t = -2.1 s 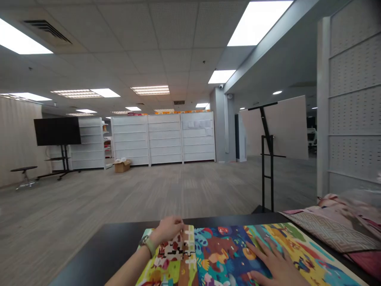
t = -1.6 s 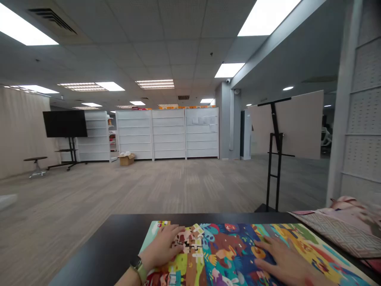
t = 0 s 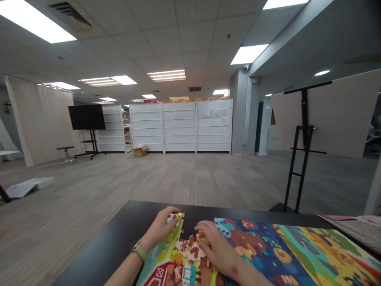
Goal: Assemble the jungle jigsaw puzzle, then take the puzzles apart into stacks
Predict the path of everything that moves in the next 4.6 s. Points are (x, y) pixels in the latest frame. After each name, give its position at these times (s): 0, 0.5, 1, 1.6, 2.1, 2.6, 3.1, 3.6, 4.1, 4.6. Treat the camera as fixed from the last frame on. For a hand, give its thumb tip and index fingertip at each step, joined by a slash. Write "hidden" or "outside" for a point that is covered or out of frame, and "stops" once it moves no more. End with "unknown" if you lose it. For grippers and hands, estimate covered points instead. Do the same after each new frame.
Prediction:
farm jigsaw puzzle: (182, 262) (186, 267) (192, 264) stops
light blue puzzle piece: hidden hidden hidden hidden (169, 215) (168, 207) (165, 214) (177, 216) stops
green patterned puzzle piece: (178, 216) (179, 220) (177, 216) (174, 213) (172, 213) (174, 216) (174, 216) (172, 217) (156, 212) (155, 213)
left hand: (179, 222)/(182, 215) (183, 221)/(182, 216) (178, 212)/(176, 217) (170, 208)/(170, 214) (169, 210)/(167, 215) (164, 207)/(168, 202) (159, 216)/(159, 212) (173, 226)/(178, 212) (161, 212)/(159, 206) (173, 241)/(168, 232)
right hand: (202, 242)/(195, 231) (201, 240)/(195, 232) (202, 243)/(197, 240) stops

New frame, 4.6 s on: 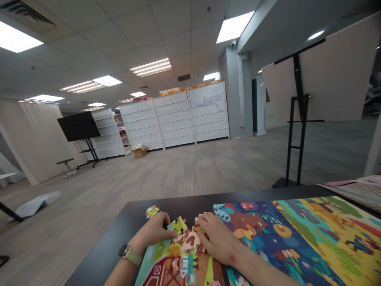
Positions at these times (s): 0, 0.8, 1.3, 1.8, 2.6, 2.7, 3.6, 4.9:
teal puzzle piece: (168, 228) (154, 211) (152, 211) hidden hidden hidden hidden hidden
lime green puzzle piece: (178, 225) (175, 221) (175, 223) (152, 213) (162, 214) (162, 214) hidden hidden
brown and cream puzzle pieces: hidden (191, 238) (191, 238) (191, 238) (192, 239) (195, 239) (156, 214) (167, 212)
left hand: (174, 234)/(168, 226) (158, 212)/(159, 207) (179, 226)/(183, 217) (157, 212)/(158, 206) (193, 251)/(193, 230) (200, 262)/(199, 237) (159, 218)/(156, 215) (173, 214)/(170, 201)
right hand: (199, 232)/(195, 231) (199, 231)/(194, 231) (200, 222)/(194, 216) (202, 216)/(197, 215) (203, 213)/(202, 225) (203, 214)/(202, 225) (202, 216)/(203, 229) (201, 218)/(202, 230)

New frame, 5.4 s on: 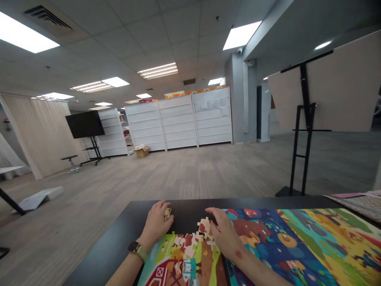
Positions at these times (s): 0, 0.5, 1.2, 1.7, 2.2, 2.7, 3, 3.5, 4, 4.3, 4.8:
farm jigsaw puzzle: (182, 265) (182, 265) (182, 265) (182, 265) (182, 265) (182, 265) (182, 265) (182, 265) (181, 272) (171, 268) (160, 268)
stack of pink and cream puzzle pieces: (203, 228) (194, 235) (195, 236) (177, 213) (164, 214) stops
stack of yellow-green puzzle pieces: hidden hidden hidden hidden hidden hidden (204, 236) (200, 234) (200, 233) (183, 239) (179, 230)
left hand: (171, 217)/(173, 206) (190, 248)/(194, 231) (196, 233)/(196, 218) (174, 213)/(177, 204) (160, 208)/(163, 204) (179, 220)/(182, 209) (200, 258)/(203, 223) (194, 228)/(198, 218) (177, 262)/(176, 237) (177, 250)/(177, 235) (162, 259)/(166, 236)
right hand: (213, 224)/(205, 213) (209, 237)/(201, 233) (200, 258)/(194, 239) (200, 247)/(192, 224) (208, 237)/(198, 236) (211, 245)/(210, 240) (207, 239)/(202, 231) (200, 239)/(196, 227) (198, 231)/(195, 224) (185, 242)/(180, 233) (175, 231)/(175, 227)

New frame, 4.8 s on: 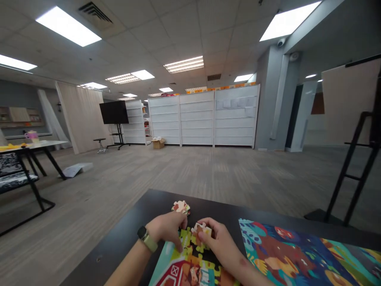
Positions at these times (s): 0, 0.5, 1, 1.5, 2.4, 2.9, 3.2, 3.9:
farm jigsaw puzzle: (186, 269) (177, 265) (182, 267) (202, 271) (202, 271) outside outside outside
stack of yellow-green puzzle pieces: (202, 232) (193, 226) (191, 230) (197, 219) stops
left hand: (179, 255)/(184, 232) (171, 251)/(175, 230) (173, 242)/(179, 228) (198, 219)/(196, 209) (201, 224)/(204, 206) outside/(217, 263) outside/(215, 270) outside/(222, 258)
right hand: (197, 232)/(195, 226) (190, 222)/(189, 217) (186, 228)/(186, 224) (195, 216)/(197, 209) (216, 223)/(211, 210) outside/(239, 281) outside/(239, 270) outside/(237, 267)

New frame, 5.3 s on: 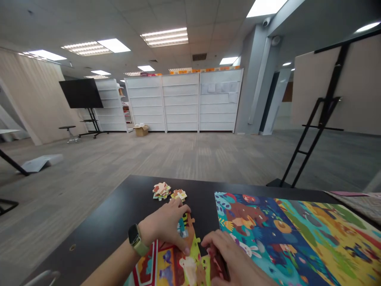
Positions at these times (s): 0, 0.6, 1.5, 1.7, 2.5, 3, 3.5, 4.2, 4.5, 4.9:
farm jigsaw puzzle: (176, 265) (184, 260) (182, 264) (176, 262) (176, 266) (179, 260) (182, 256) (183, 261) stops
stack of brown and green puzzle pieces: (213, 261) (220, 245) (213, 234) (203, 255) (208, 258) (193, 229) (190, 228) (182, 232) (183, 220) (192, 212)
left hand: (188, 256)/(191, 215) (197, 233)/(184, 212) (197, 265)/(200, 229) (193, 250)/(192, 225) (185, 265)/(192, 226) (184, 253)/(191, 213) (173, 251)/(177, 221) (173, 252)/(185, 215) (177, 245)/(186, 214) (187, 220)/(193, 211)
right hand: outside/(204, 259) (221, 247)/(211, 221) (212, 238)/(208, 220) (209, 261)/(198, 232) (213, 275)/(199, 242) (194, 231)/(190, 216) (191, 227)/(188, 207) (188, 239)/(180, 221) (188, 226)/(184, 203) (193, 218)/(194, 196)

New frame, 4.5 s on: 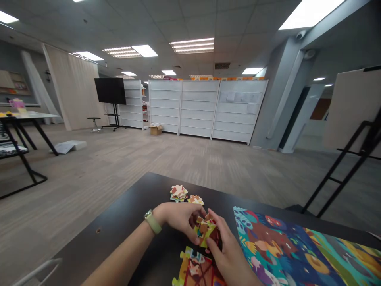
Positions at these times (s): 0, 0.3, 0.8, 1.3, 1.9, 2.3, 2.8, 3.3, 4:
farm jigsaw puzzle: (199, 272) (199, 272) (199, 272) (199, 272) (207, 284) (205, 274) (209, 270) (214, 272) (218, 268)
stack of brown and green puzzle pieces: (205, 230) (213, 224) (196, 195) (200, 200) stops
red barn puzzle pieces: hidden hidden hidden hidden hidden hidden (230, 258) (237, 255) (239, 250)
left hand: (200, 255)/(207, 224) (209, 231)/(215, 223) (196, 194)/(197, 185) (199, 196)/(203, 197) outside/(220, 256) (205, 269)/(208, 236) (208, 265)/(215, 235) (215, 264)/(223, 236) outside/(229, 238)
right hand: (210, 238)/(206, 212) (214, 230)/(215, 207) (214, 239)/(218, 205) (215, 245)/(213, 208) outside/(238, 277) (238, 276)/(229, 253) outside/(227, 256) outside/(235, 259) outside/(235, 260)

